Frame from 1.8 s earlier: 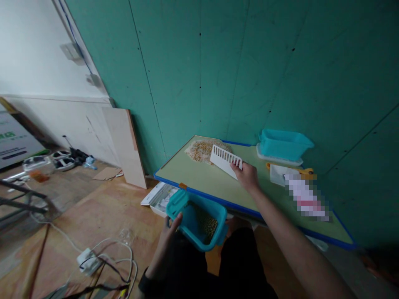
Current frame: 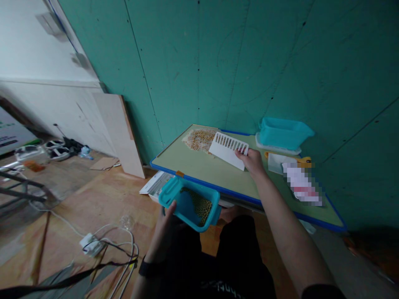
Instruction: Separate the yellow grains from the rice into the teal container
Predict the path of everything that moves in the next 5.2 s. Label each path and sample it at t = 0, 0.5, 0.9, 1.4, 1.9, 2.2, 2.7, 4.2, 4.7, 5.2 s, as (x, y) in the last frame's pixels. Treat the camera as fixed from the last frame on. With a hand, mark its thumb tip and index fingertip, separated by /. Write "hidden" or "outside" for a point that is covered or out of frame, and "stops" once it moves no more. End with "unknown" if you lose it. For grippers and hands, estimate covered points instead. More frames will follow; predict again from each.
white slotted plastic scraper: (229, 150) (226, 150) (222, 151) (217, 152) (214, 158) (208, 180) (218, 143) (214, 149) (213, 151) (209, 162)
right hand: (233, 151)/(235, 154) (230, 152)/(232, 154) (227, 152)/(229, 154) (222, 152)/(224, 155) (219, 159)/(221, 163) (216, 184)/(212, 183) (223, 145)/(225, 147) (217, 150)/(220, 152) (216, 152)/(218, 152) (216, 168)/(215, 169)

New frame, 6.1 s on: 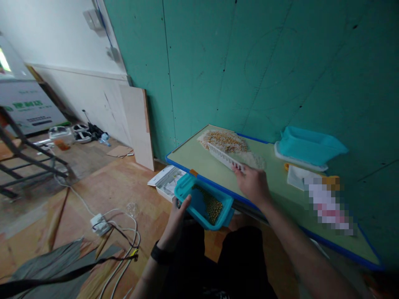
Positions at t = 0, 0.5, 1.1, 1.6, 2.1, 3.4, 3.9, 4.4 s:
white slotted plastic scraper: (225, 159) (209, 160) (235, 158) (257, 157) (216, 140) (213, 144) stops
right hand: (234, 167)/(230, 167) (212, 169)/(207, 166) (242, 171)/(237, 164) (258, 164)/(257, 169) (222, 144)/(222, 146) (217, 146)/(220, 149) stops

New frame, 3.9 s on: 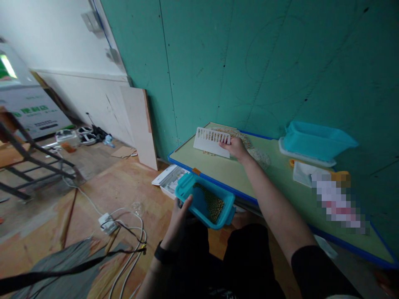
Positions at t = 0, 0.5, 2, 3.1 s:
white slotted plastic scraper: (212, 142) (213, 143) (213, 150) (229, 169)
right hand: (215, 145)/(219, 146) (216, 144)/(220, 145) (216, 153)/(219, 152) (235, 174)/(233, 176)

